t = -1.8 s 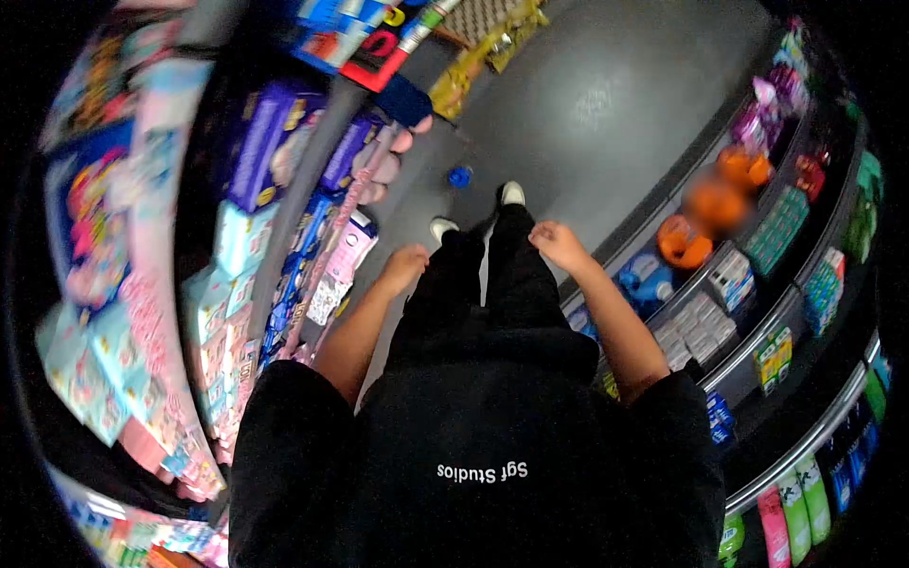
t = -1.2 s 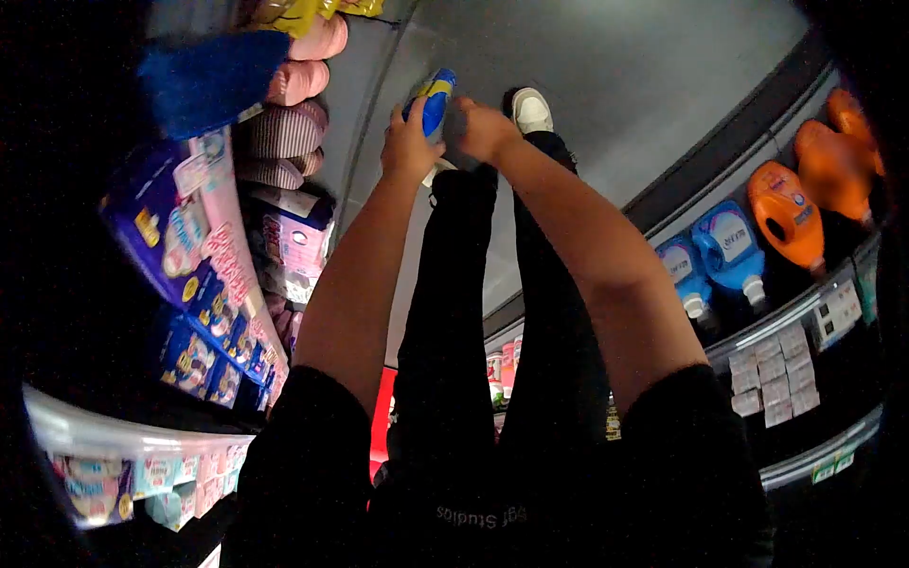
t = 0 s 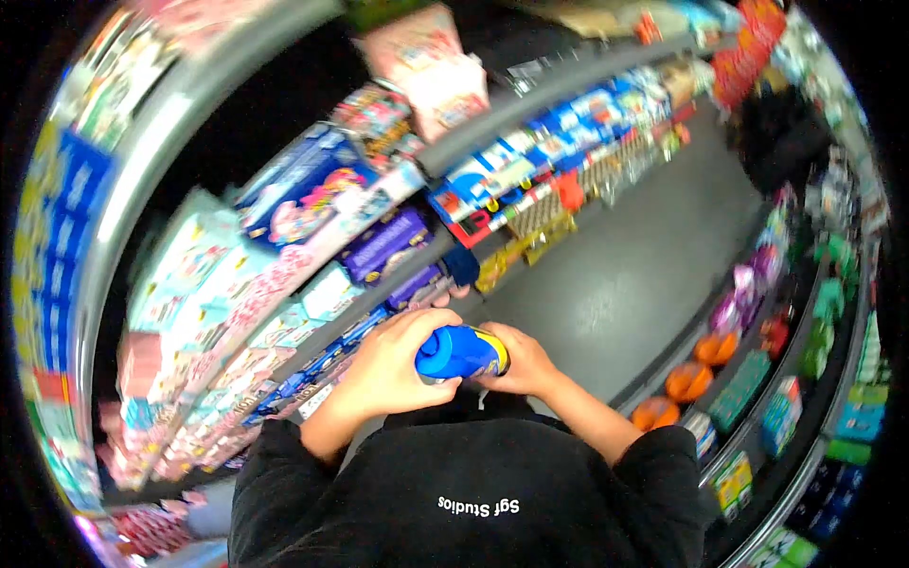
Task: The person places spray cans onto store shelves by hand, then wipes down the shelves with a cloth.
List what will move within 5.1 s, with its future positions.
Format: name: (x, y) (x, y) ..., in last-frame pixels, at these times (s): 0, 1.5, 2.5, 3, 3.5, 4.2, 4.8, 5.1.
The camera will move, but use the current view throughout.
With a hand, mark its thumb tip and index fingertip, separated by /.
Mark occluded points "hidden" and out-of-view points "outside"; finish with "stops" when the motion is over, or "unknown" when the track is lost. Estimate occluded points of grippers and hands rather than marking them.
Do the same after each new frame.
blue and yellow spray can: (463, 352) (92, 81) hidden hidden hidden hidden hidden hidden

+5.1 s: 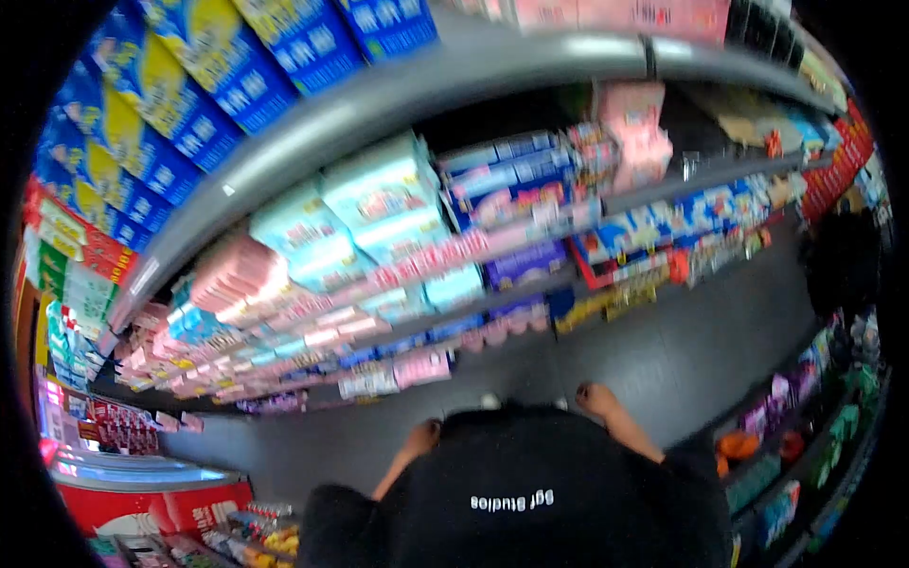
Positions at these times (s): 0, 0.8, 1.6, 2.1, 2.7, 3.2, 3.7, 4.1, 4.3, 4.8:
dark blue cloth: (561, 304) (561, 304) (561, 304) (555, 307) (603, 376) (545, 384) (477, 364) (453, 365) (468, 362) (549, 389)
left hand: (440, 428)/(438, 426) (471, 419)/(471, 413) (444, 457)/(442, 455) (454, 441)/(454, 439) (527, 374)/(531, 372) (537, 371)/(536, 375) (469, 352)/(468, 362) (457, 351)/(464, 350) (469, 353)/(477, 344) (535, 395)/(550, 386)
right hand: (576, 400)/(579, 395) (585, 430)/(588, 430) (567, 313)/(579, 308) (566, 300)/(565, 303) (615, 361)/(610, 361) (561, 383)/(557, 365) (505, 356)/(511, 349) (471, 379)/(469, 361) (487, 381)/(496, 352) (536, 395)/(559, 365)

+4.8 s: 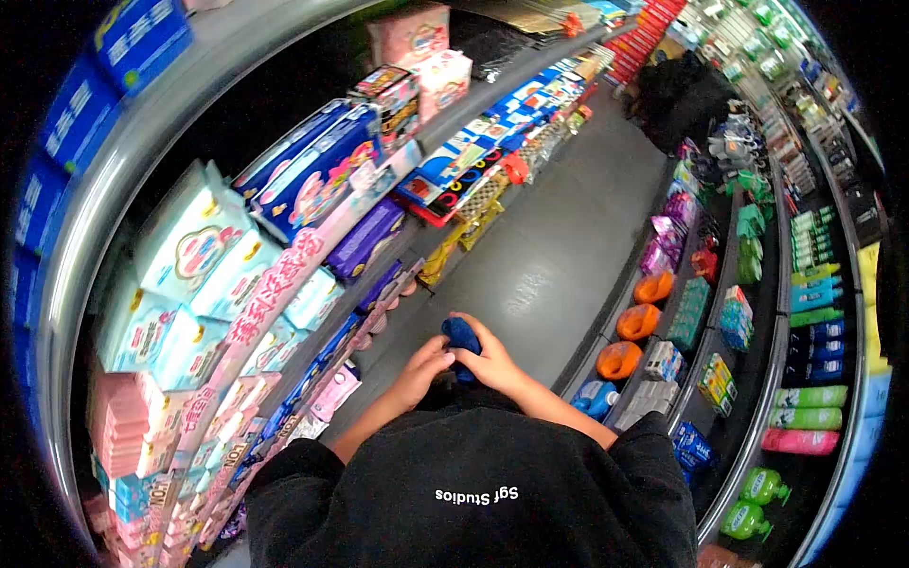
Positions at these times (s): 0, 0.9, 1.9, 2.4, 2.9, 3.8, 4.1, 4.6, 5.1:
dark blue cloth: (460, 341) (593, 324) (612, 247) (590, 192) (585, 111) (606, 75) (603, 47) (597, 48) (581, 42)
left hand: (450, 354)/(458, 338) (524, 357)/(502, 355) (523, 262)/(510, 266) (526, 240)/(519, 242) (553, 162)/(549, 162) (562, 67)/(559, 54) (568, 63)/(564, 51) stops
right hand: (451, 353)/(454, 314) (579, 329)/(581, 323) (602, 244)/(604, 253) (580, 195)/(581, 192) (579, 119)/(571, 109) (598, 82)/(591, 72) (595, 52)/(589, 40) (592, 54)/(584, 40) (580, 53)/(574, 39)

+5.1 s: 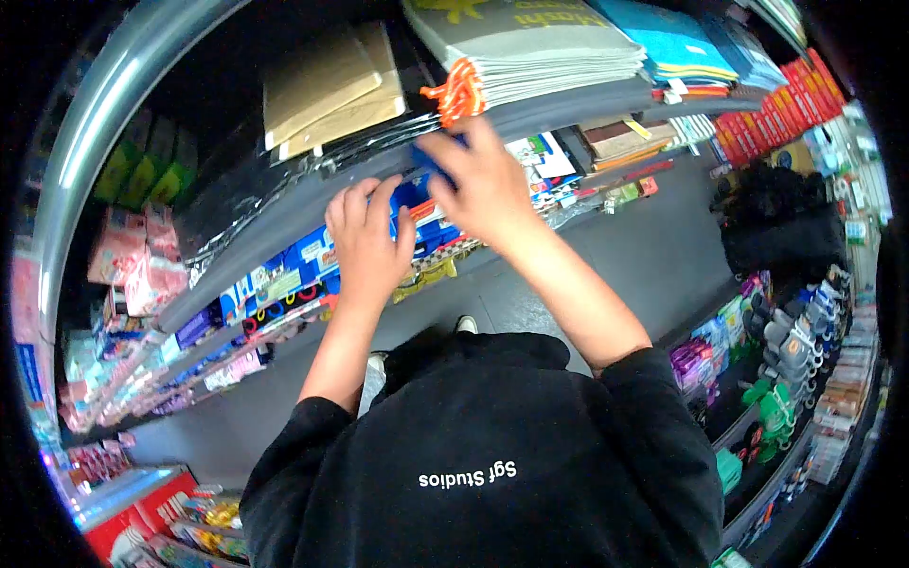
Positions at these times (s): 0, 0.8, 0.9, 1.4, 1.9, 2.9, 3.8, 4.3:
dark blue cloth: (435, 155) (419, 160) (403, 161) (401, 171) (303, 221) (158, 337) (187, 406) (215, 397)
left hand: (401, 212)/(395, 179) (398, 213)/(392, 179) (392, 213)/(386, 179) (342, 239)/(329, 207) (276, 283)/(256, 255) (245, 415)/(233, 404) (197, 411)/(187, 400) (219, 407)/(219, 398)
right hand: (444, 176)/(428, 143) (438, 176)/(410, 147) (426, 170)/(393, 148) (406, 174)/(389, 155) (297, 223)/(293, 210) (156, 335)/(152, 330) (191, 409)/(172, 380) (223, 409)/(210, 381)

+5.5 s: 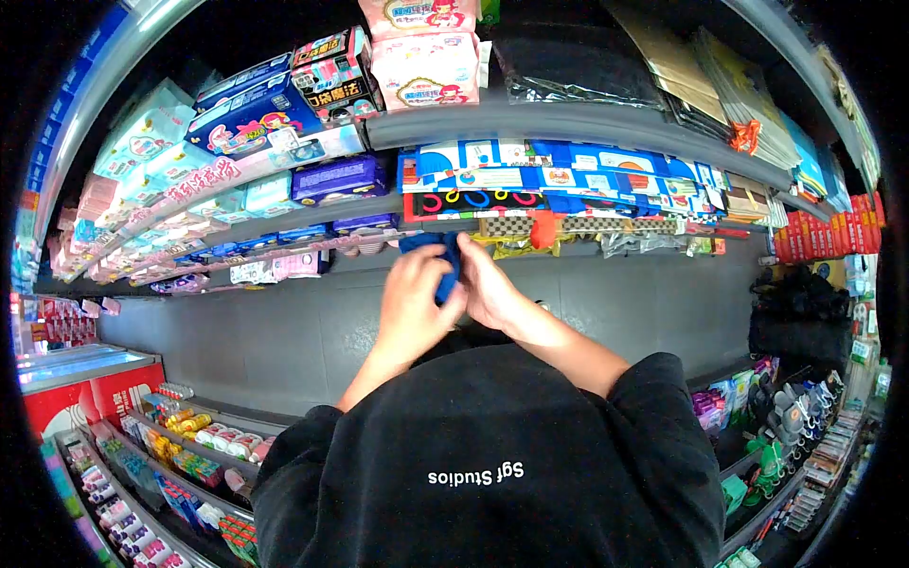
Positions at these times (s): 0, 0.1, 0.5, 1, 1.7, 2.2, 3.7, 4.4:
dark blue cloth: (438, 260) (449, 261) (581, 200) (483, 117) (599, 138) (694, 152) (619, 133) (769, 177)
left hand: (455, 289)/(445, 269) (478, 308)/(472, 281) (451, 161)/(462, 121) (455, 169)/(452, 146) (451, 165)/(463, 129) (454, 148)/(466, 118) (450, 137)/(442, 123) (458, 133)/(446, 119)
right hand: (457, 235)/(434, 238) (456, 251)/(445, 254) (583, 199)/(589, 173) (467, 149)/(459, 124) (583, 153)/(589, 136) (691, 162)/(696, 147) (604, 165)/(605, 139) (762, 182)/(770, 172)

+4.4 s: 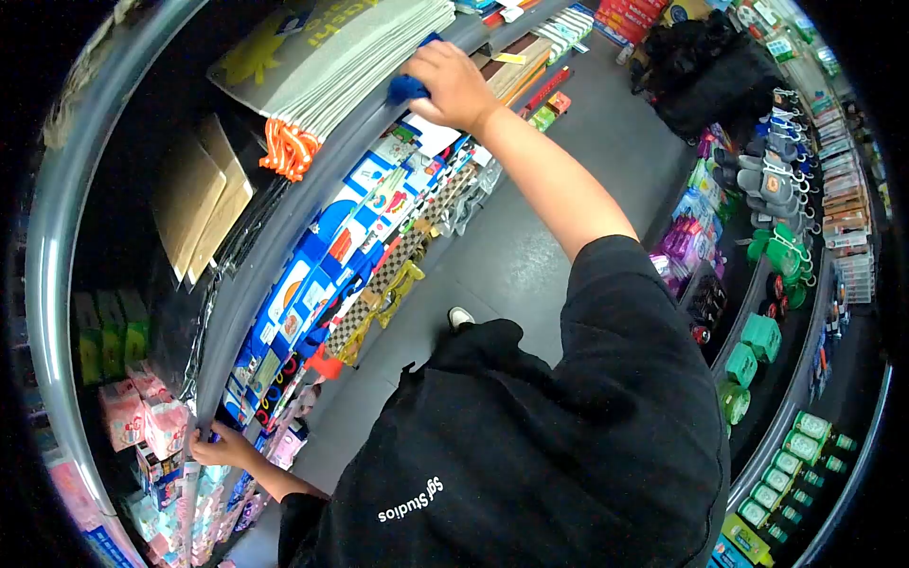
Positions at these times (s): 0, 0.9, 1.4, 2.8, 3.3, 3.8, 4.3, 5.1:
dark blue cloth: (412, 80) (602, 86) (568, 180) (406, 331) (412, 315) (474, 255) (572, 265) (387, 386)
left hand: (206, 423)/(194, 430) (217, 427)/(193, 438) (347, 301)/(333, 287) (386, 325)/(405, 313) (398, 325)/(382, 303) (465, 278)/(441, 253) (411, 308)/(393, 267) (301, 493)/(302, 467)
right hand: (412, 97)/(406, 73) (639, 73)/(617, 55) (578, 153)/(545, 157) (418, 348)/(399, 317) (414, 323)/(411, 308) (489, 239)/(448, 242) (603, 248)/(564, 238) (389, 346)/(380, 379)

